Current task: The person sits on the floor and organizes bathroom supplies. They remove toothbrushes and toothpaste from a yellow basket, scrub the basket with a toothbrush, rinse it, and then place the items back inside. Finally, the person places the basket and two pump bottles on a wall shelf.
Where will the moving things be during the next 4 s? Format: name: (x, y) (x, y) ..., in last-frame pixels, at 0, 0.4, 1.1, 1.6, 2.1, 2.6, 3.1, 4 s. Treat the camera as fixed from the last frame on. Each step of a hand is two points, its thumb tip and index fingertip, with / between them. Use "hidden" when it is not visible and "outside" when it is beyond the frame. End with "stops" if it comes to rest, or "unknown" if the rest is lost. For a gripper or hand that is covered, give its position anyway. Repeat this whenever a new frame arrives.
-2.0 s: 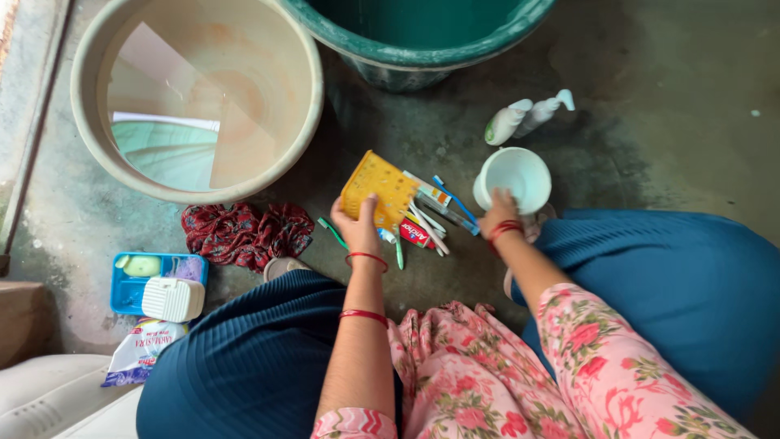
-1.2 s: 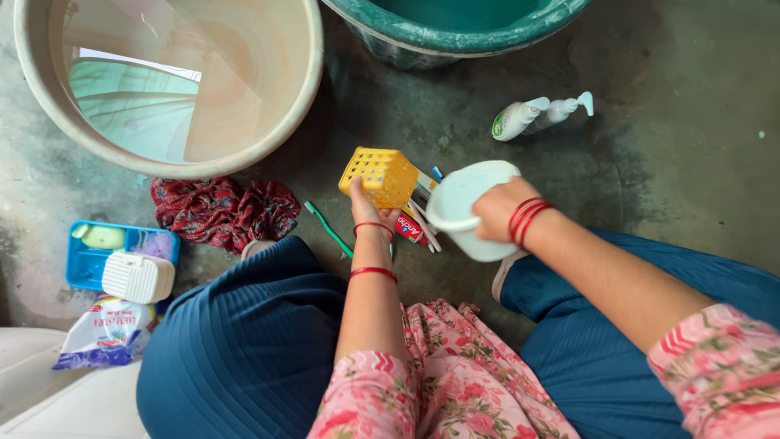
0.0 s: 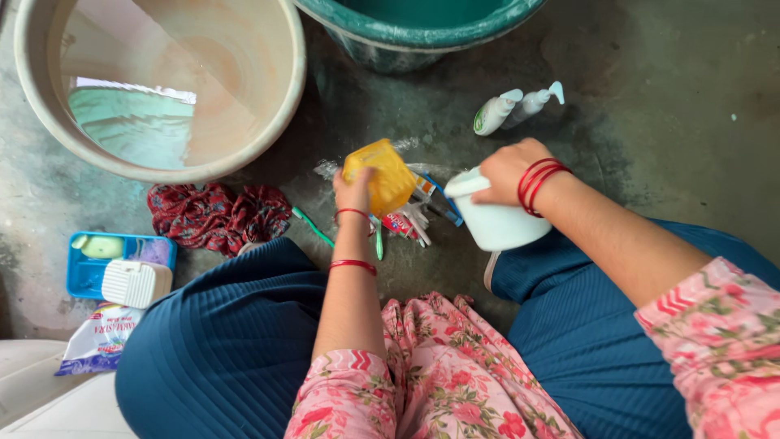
yellow plastic basket: (380, 177) (373, 187) (427, 172) (327, 189) (295, 180) (302, 171) (349, 190) (327, 182)
white plastic mug: (500, 212) (505, 168) (495, 172) stops
light green and white toothbrush: (379, 241) (379, 241) (379, 241) (379, 241) (379, 241) (369, 222) (419, 123) (297, 164)
left hand: (373, 168)/(349, 162) (353, 181)/(364, 187) (426, 200)/(377, 141) (348, 234)/(237, 167) (323, 209)/(229, 161) (330, 208)/(240, 155) (366, 220)/(302, 168) (352, 212)/(277, 177)
right hand: (478, 202)/(496, 187) (497, 190)/(504, 185) (466, 150)/(428, 162) (423, 143)/(414, 159) (391, 230)/(396, 221) (380, 204)/(385, 191) (475, 97)/(488, 77) (425, 159)/(435, 141)

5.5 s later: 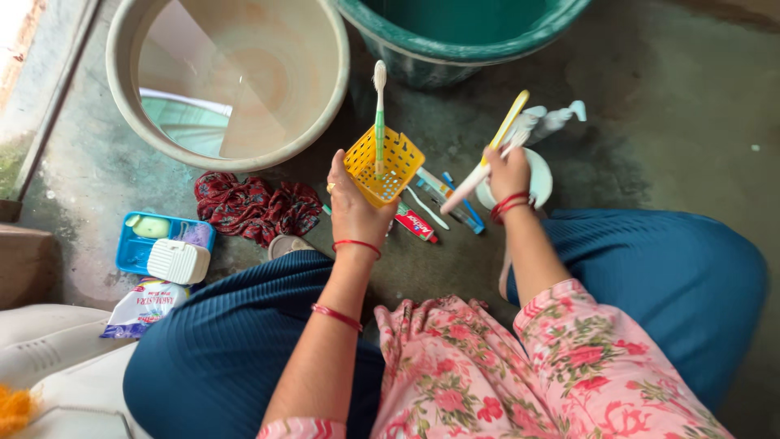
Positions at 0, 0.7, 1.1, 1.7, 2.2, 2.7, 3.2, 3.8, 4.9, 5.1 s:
yellow plastic basket: (383, 165) (385, 207) (400, 212) (401, 203) (412, 209) (411, 210) (403, 219) (404, 201) (376, 166) (381, 166)
light green and white toothbrush: (379, 118) (384, 181) (407, 188) (403, 183) (420, 192) (418, 187) (413, 180) (407, 173) (363, 132) (368, 129)
bunch of pink, yellow and white toothbrushes: (490, 159) (467, 195) (494, 177) (470, 199) (483, 198) (438, 198) (455, 180) (423, 181) (381, 144) (387, 144)
left hand: (396, 196)/(337, 150) (399, 239)/(336, 191) (411, 243)/(358, 190) (409, 234)/(356, 186) (418, 241)/(369, 187) (420, 241)/(369, 186) (427, 244)/(376, 185) (423, 230)/(362, 184) (398, 188)/(339, 173) (402, 186)/(345, 172)
right hand: (486, 151)/(493, 150) (457, 183)/(466, 177) (484, 148)/(489, 143) (471, 161)/(468, 157) (483, 163)/(477, 158) (472, 178)/(510, 132) (423, 204)/(425, 183) (417, 171)/(417, 154) (467, 201)/(467, 200) (470, 203)/(470, 202)

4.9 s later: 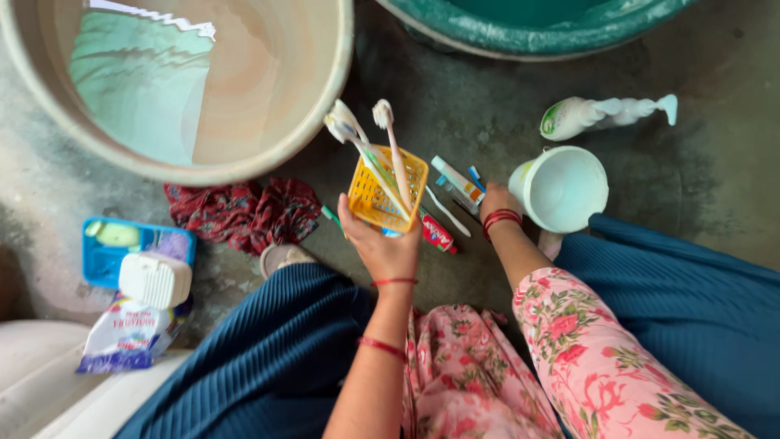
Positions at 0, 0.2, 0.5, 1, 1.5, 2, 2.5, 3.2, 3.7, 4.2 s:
yellow plastic basket: (388, 188) (394, 185) (399, 184) (423, 207) (388, 240) (382, 193) (404, 184) (406, 221) (470, 306) (441, 265)
light green and white toothbrush: (372, 165) (378, 161) (384, 161) (409, 173) (365, 214) (362, 170) (389, 155) (389, 186) (474, 266) hidden
bunch of pink, yellow and white toothbrushes: (395, 159) (402, 155) (409, 155) (438, 177) (394, 206) (377, 167) (404, 153) (410, 188) (500, 258) (452, 218)
blue toothbrush: (478, 179) (478, 182) (491, 165) (567, 289) (441, 305) (384, 159) (416, 130) (440, 250) (473, 281) (510, 317)
clear tube case with blue caps: (459, 196) (459, 196) (459, 196) (459, 196) (459, 196) (465, 200) (466, 208) (543, 138) (514, 317) (392, 188)
left hand: (415, 214)/(339, 198) (420, 211)/(347, 193) (423, 210)/(353, 191) (444, 235)/(367, 207) (419, 261)/(328, 246) (413, 215)/(334, 205) (429, 206)/(359, 186) (430, 244)/(348, 219) (478, 331)/(408, 291) (464, 294)/(387, 245)
right hand: (490, 194)/(490, 191) (493, 195)/(493, 193) (484, 179)/(488, 170) (526, 196)/(528, 186) (517, 207)/(526, 207) (479, 246)/(488, 226) (485, 235)/(494, 225) (589, 187)/(617, 175) (547, 409)/(580, 384) (490, 262)/(525, 208)

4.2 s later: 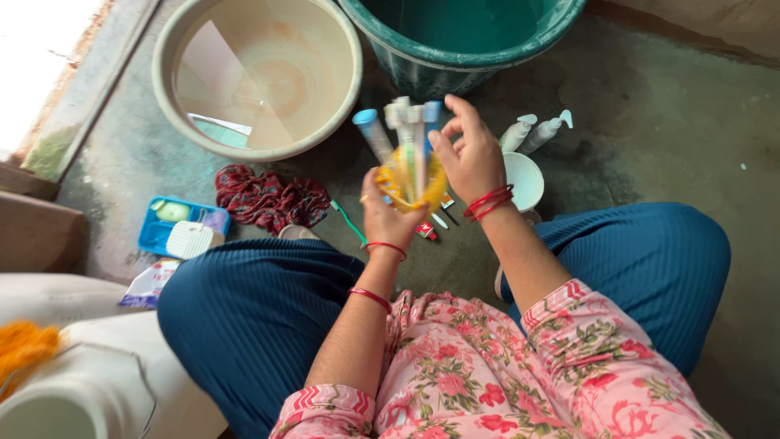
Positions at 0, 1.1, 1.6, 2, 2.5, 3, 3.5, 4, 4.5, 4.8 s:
yellow plastic basket: (411, 180) (385, 163) (387, 165) (389, 163) (415, 172) (418, 180) (381, 174) stops
light green and white toothbrush: hidden (375, 147) (376, 149) (379, 145) (415, 134) (419, 148) hidden hidden hidden hidden
bunch of pink, yellow and white toothbrushes: (416, 144) (383, 146) (385, 148) (388, 145) (423, 140) (431, 141) (375, 146) (373, 153) stops
blue toothbrush: (431, 126) (386, 135) (388, 136) (393, 130) (436, 122) (448, 126) (382, 131) (377, 143) stops
clear tube case with blue caps: (380, 145) (357, 163) (360, 163) (365, 160) (401, 148) (395, 155) (360, 172) stops
white toothbrush: (439, 221) (421, 209) (444, 215) (454, 197) (453, 124) (456, 142) (365, 145) stops
small white and orange tube: (446, 200) (446, 200) (446, 200) (446, 200) (446, 200) (446, 200) (446, 200) (433, 185) (445, 159) (453, 137)
left hand: (427, 203)/(375, 168) (404, 180)/(354, 168) (406, 183)/(357, 169) (406, 182)/(358, 164) (426, 190)/(381, 156) (434, 206)/(380, 169) (401, 193)/(343, 177) (401, 186)/(351, 181) stops
right hand: (432, 141)/(448, 106) (426, 223)/(433, 220) (453, 230)/(457, 228) (448, 208)/(454, 206) (440, 137)/(444, 134) (437, 157)/(442, 153) (454, 180)/(463, 171) (438, 205)/(443, 185) (431, 198)/(425, 190) (449, 127)/(469, 105)

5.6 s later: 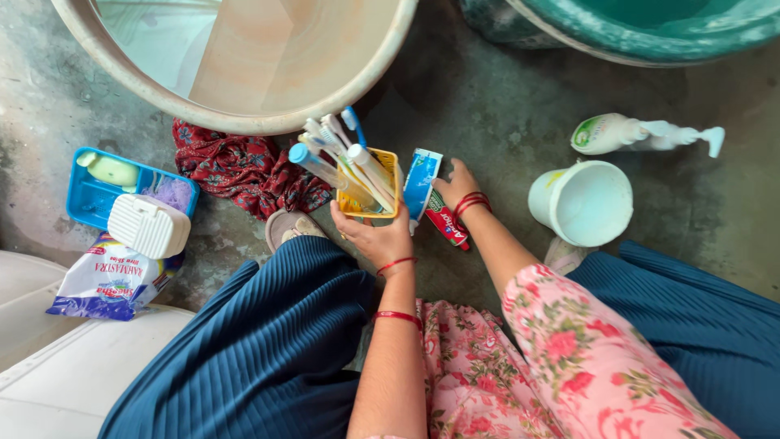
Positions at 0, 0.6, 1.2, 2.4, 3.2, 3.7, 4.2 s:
yellow plastic basket: (368, 184) (422, 183) (432, 188) (415, 166) (441, 238) (443, 263) (431, 239)
bunch of pink, yellow and white toothbrushes: (349, 149) (413, 123) (427, 128) (406, 114) (455, 174) (464, 203) (450, 148)
blue toothbrush: (356, 127) (436, 117) (453, 116) (427, 95) (485, 169) (493, 195) (467, 154)
clear tube case with blue caps: (327, 172) (396, 145) (405, 146) (387, 131) (429, 169) (425, 198) (396, 165)
small white and orange tube: (370, 171) (428, 163) (441, 157) (424, 141) (469, 187) (475, 201) (460, 186)
blue and red Colgate toothpaste tube: (420, 187) (539, 128) (439, 227) (385, 180) (555, 303) (467, 319) (467, 319)
red and green Anchor toothpaste tube: (446, 221) (446, 221) (446, 221) (500, 176) (595, 348) (658, 355) (425, 225)
left hand: (401, 199)/(331, 201) (440, 203)/(377, 180) (438, 207)/(379, 186) (437, 193)/(373, 173) (457, 247)/(383, 224) (466, 280)/(378, 251) (449, 252)/(372, 226)
right hand: (435, 180)/(455, 157) (550, 146)/(577, 127) (449, 232)/(452, 224) (483, 191)/(509, 169) (559, 336)/(566, 287) (607, 319)/(638, 274) (568, 183)/(610, 144)

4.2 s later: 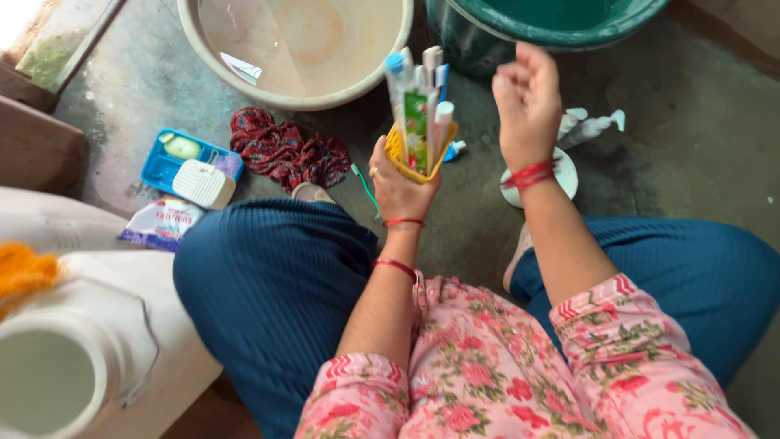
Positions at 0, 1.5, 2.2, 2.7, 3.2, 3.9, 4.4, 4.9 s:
yellow plastic basket: (420, 151) (418, 139) (425, 153) (411, 128) (420, 115) (458, 145) (517, 116) (592, 17)
bunch of pink, yellow and white toothbrushes: (430, 79) (417, 69) (434, 66) (402, 66) (426, 53) (507, 50) outside outside
blue toothbrush: (441, 83) (431, 73) (447, 75) (414, 68) (434, 63) (515, 65) outside outside
clear tube case with blue caps: (396, 93) (396, 85) (411, 69) (387, 77) (411, 68) (477, 47) outside outside
small white and orange tube: (441, 129) (433, 117) (445, 123) (422, 101) (440, 84) (508, 105) (574, 64) outside
blue and red Colgate toothpaste tube: (453, 151) (538, 99) (417, 128) (408, 132) (424, 128) (453, 113) (495, 52) outside
red and green Anchor toothpaste tube: (416, 128) (414, 120) (421, 107) (391, 90) (413, 81) (482, 85) (556, 66) outside
dark green toothbrush: (366, 189) (366, 189) (366, 189) (366, 189) (401, 170) (490, 120) (578, 71) outside
left hand: (434, 166)/(380, 138) (432, 157)/(380, 131) (439, 167)/(384, 137) (428, 143)/(372, 124) (437, 132)/(384, 109) (476, 161)/(432, 114) (531, 147)/(470, 72) (574, 68)/outside
right hand: (500, 83)/(519, 55) (584, 101)/(596, 83) (451, 122)/(488, 72) (431, 161)/(399, 162) (441, 180)/(442, 177) (472, 143)/(483, 128) (521, 161)/(584, 69) (550, 52)/outside

